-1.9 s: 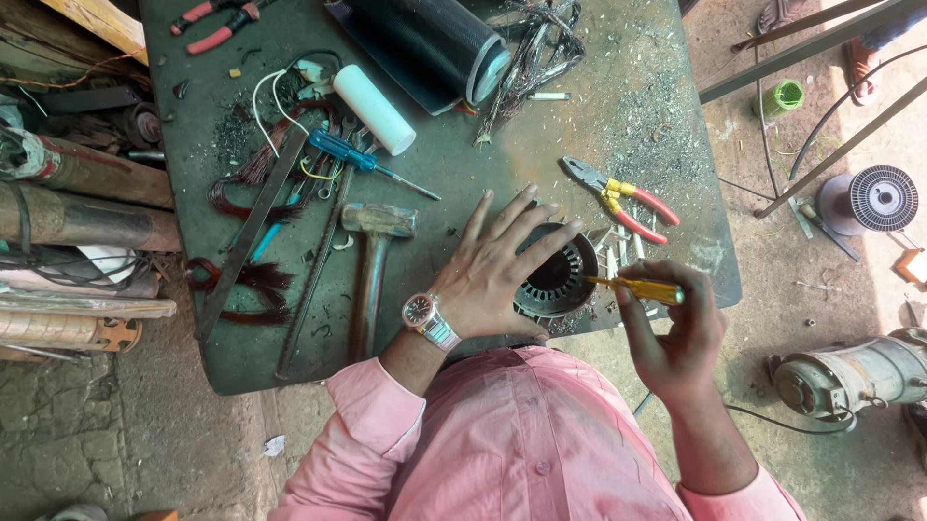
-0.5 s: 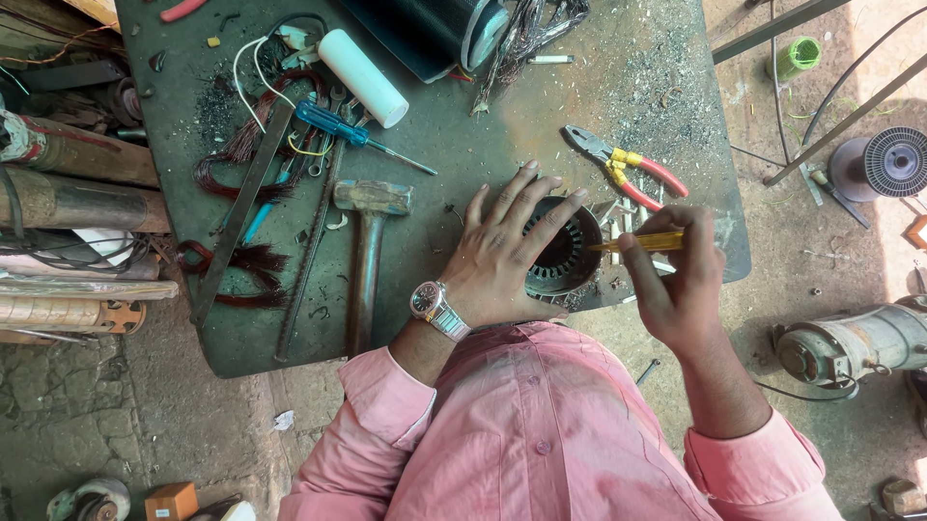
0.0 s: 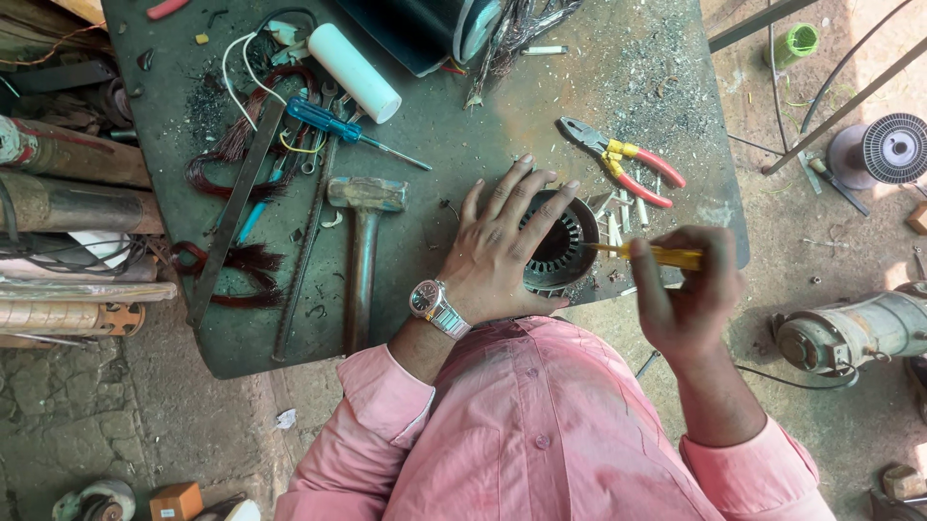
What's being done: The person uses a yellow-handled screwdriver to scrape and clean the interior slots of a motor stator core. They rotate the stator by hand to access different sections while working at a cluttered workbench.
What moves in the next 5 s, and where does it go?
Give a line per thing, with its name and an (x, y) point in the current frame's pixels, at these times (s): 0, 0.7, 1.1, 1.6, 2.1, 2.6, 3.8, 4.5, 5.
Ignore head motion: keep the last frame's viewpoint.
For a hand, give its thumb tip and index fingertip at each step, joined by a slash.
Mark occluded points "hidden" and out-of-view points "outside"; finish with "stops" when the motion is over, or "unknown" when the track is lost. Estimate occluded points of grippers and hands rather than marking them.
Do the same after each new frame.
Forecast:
yellow-handled screwdriver: (647, 253) (658, 244) (636, 241) (644, 244) (611, 238) (585, 238) (564, 256) (567, 281) (571, 274)
round finned motor stator: (553, 242) (557, 243) (557, 242) (553, 240) (534, 218) (544, 224) (524, 241) (548, 244) (575, 266)
left hand: (562, 309)/(574, 182) (563, 308)/(573, 180) (564, 309)/(573, 181) (563, 301)/(559, 179) (514, 286)/(529, 166) (582, 285)/(524, 185) (535, 304)/(497, 222) (564, 304)/(527, 257) (507, 293)/(515, 228)
right hand: (642, 243)/(670, 244) (661, 231)/(690, 227) (624, 227)/(651, 224) (633, 231)/(661, 234) (603, 238)/(613, 228) (578, 239)/(577, 221) (558, 269)/(546, 251) (564, 293)/(565, 256) (581, 305)/(583, 264)

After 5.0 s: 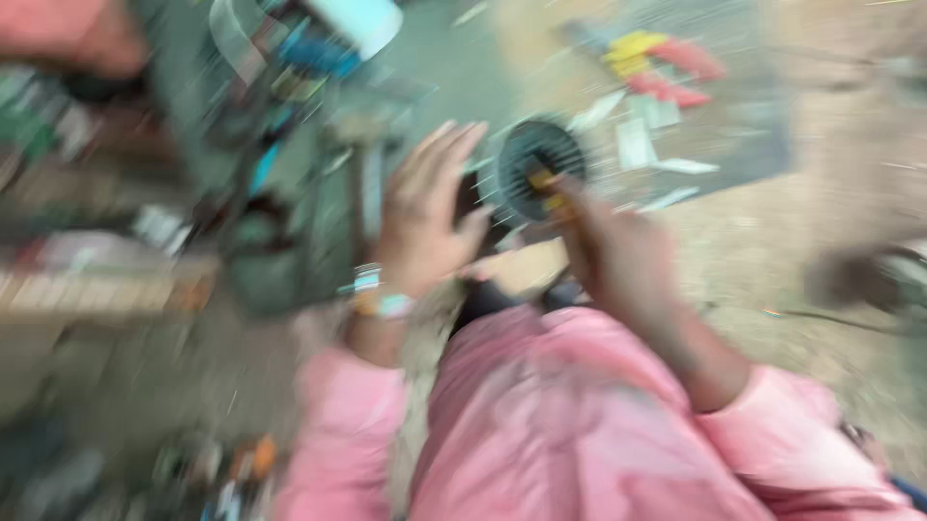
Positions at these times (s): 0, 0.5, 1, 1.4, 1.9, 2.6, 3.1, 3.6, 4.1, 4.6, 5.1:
yellow-handled screwdriver: (550, 190) (572, 222) (567, 237) (556, 237) (537, 232) (569, 247) (568, 239) (550, 246) (531, 238) (564, 232) (524, 231)
round finned motor stator: (540, 169) (540, 169) (519, 168) (497, 175) (513, 181) (523, 182) stops
left hand: (479, 213)/(470, 138) (456, 209)/(453, 163) (510, 230)/(472, 223) (490, 226)/(459, 210) (501, 142)/(479, 86) (493, 132)/(507, 109) stops
right hand: (563, 223)/(562, 177) (566, 251)/(581, 206) (557, 244)/(559, 218) (538, 241)/(541, 221) (524, 240)/(526, 227) (553, 252)/(554, 236) (549, 244)/(548, 231) (535, 249)/(538, 235) (518, 242)/(521, 231) (551, 239)/(557, 223) (523, 248)/(522, 232)

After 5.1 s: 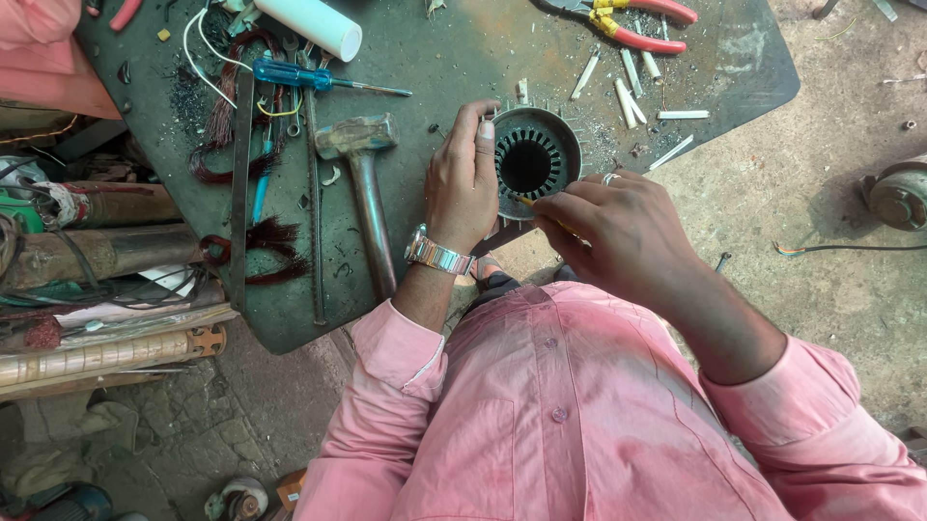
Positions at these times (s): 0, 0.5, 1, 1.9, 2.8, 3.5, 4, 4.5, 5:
yellow-handled screwdriver: (542, 211) (570, 213) (601, 207) (612, 204) (598, 205) (611, 200) (614, 202) (602, 191) (602, 191)
left hand: (486, 123)/(493, 106) (487, 123)/(495, 108) (488, 127)/(494, 110) (488, 124)/(496, 107) (486, 126)/(494, 111) (489, 124)/(496, 107) (495, 123)/(503, 110) (498, 122)/(506, 109) (504, 127)/(499, 104)
right hand: (544, 228)/(540, 212) (575, 223)/(555, 201) (590, 217)/(584, 201) (600, 211)/(597, 200) (592, 220)/(587, 203) (592, 212)/(589, 201) (614, 219)/(606, 201) (626, 216)/(610, 200) (627, 212)/(606, 199)

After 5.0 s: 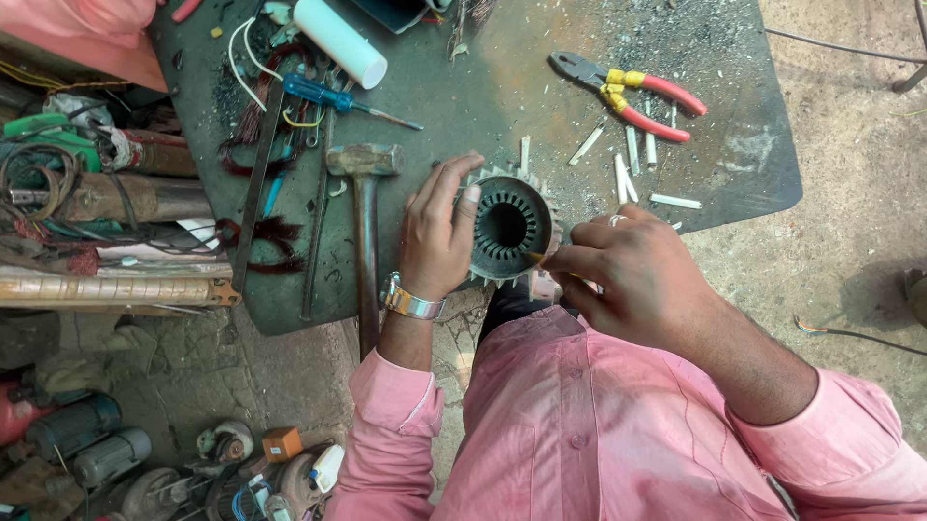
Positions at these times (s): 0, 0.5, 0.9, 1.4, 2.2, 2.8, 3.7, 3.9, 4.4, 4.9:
yellow-handled screwdriver: (550, 262) (563, 265) (574, 245) (566, 256) (577, 253) (555, 246) (556, 263) (559, 257) stops
round finned motor stator: (505, 226) (499, 231) (498, 228) (492, 230) (494, 234) (489, 232) (487, 228) stops
left hand: (473, 182)/(477, 158) (525, 276)/(513, 261) (518, 282)/(510, 255) (514, 277)/(501, 252) (516, 282)/(500, 241) (514, 281)/(500, 241) stops
right hand: (568, 287)/(553, 270) (559, 277)/(555, 261) (563, 249)/(560, 237) (556, 257)/(555, 249) (563, 251)/(560, 244) (557, 241)/(558, 243) (546, 272)/(546, 259) (548, 266)/(550, 254) stops

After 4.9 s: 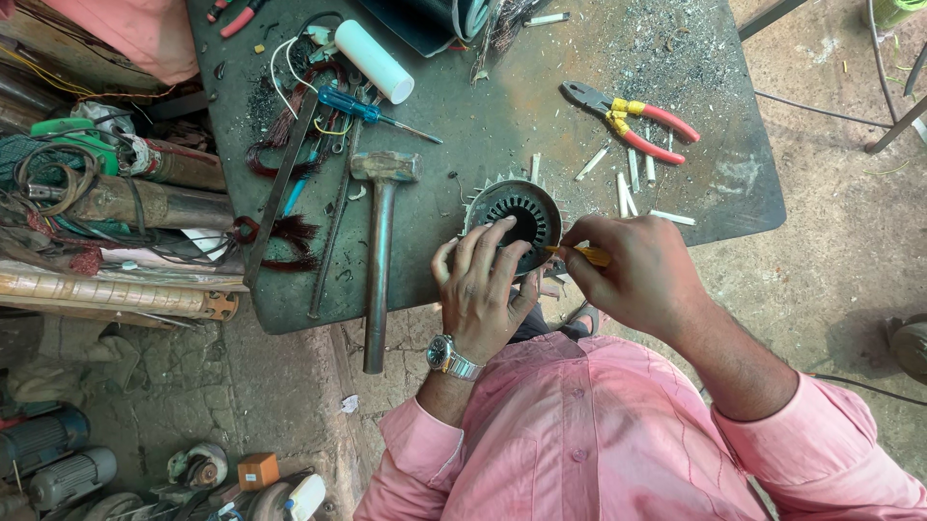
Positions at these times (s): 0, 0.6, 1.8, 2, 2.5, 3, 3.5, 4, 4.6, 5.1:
yellow-handled screwdriver: (578, 252) (567, 245) (578, 243) (585, 228) (543, 228) (543, 225) (550, 229) (532, 229) (550, 241) (538, 237)
round finned motor stator: (514, 226) (514, 225) (512, 227) (511, 220) (501, 210) (498, 207) stops
left hand: (536, 273)/(522, 242) (538, 275)/(529, 243) (510, 248)/(470, 203) (497, 221)/(467, 178) (461, 207)/(465, 150) (458, 205)/(462, 148) (453, 206)/(460, 146) (456, 209)/(460, 148) (453, 209)/(455, 149) (458, 212)/(466, 152)
right hand: (569, 261)/(571, 250) (578, 242)/(582, 241) (582, 258)/(570, 247) (577, 242)/(570, 227) (546, 245)/(536, 230) (548, 244)/(540, 231) (558, 254)/(544, 232) (531, 237)/(522, 218) (566, 267)/(526, 234) (536, 238)/(524, 219)

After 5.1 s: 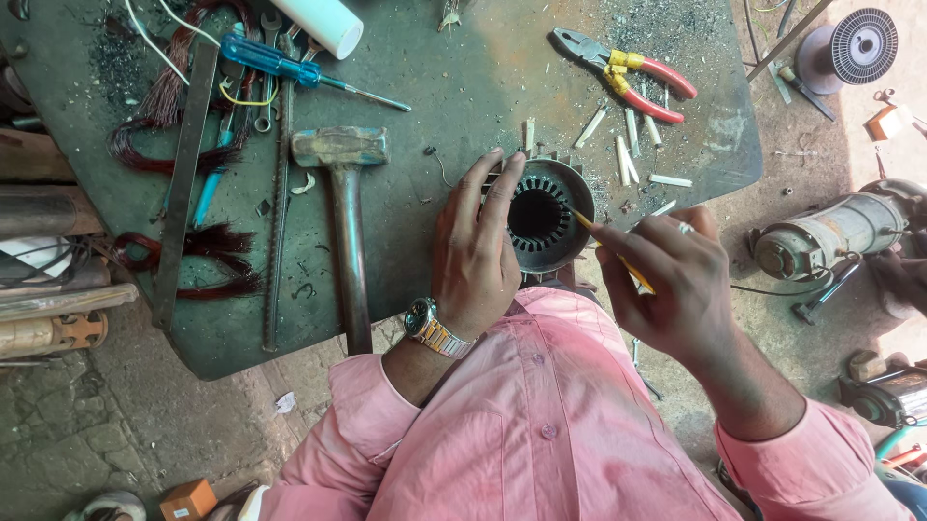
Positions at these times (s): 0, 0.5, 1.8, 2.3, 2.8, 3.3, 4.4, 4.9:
yellow-handled screwdriver: (613, 250) (623, 245) (625, 264) (650, 255) (660, 247) (625, 273) (629, 283) (591, 279)
left hand: (496, 223)/(512, 153) (512, 223)/(539, 179) (528, 204)/(528, 191) (445, 168)/(437, 162) (451, 193)/(442, 148) (528, 207)/(523, 155) (503, 213)/(520, 148) (503, 215)/(523, 148)
right hand: (605, 249)/(593, 231) (614, 261)/(607, 247) (610, 257)/(622, 250) (629, 249)/(641, 236) (642, 242)/(649, 231) (601, 262)/(623, 260) (608, 275)/(626, 271) (578, 296)/(590, 287)

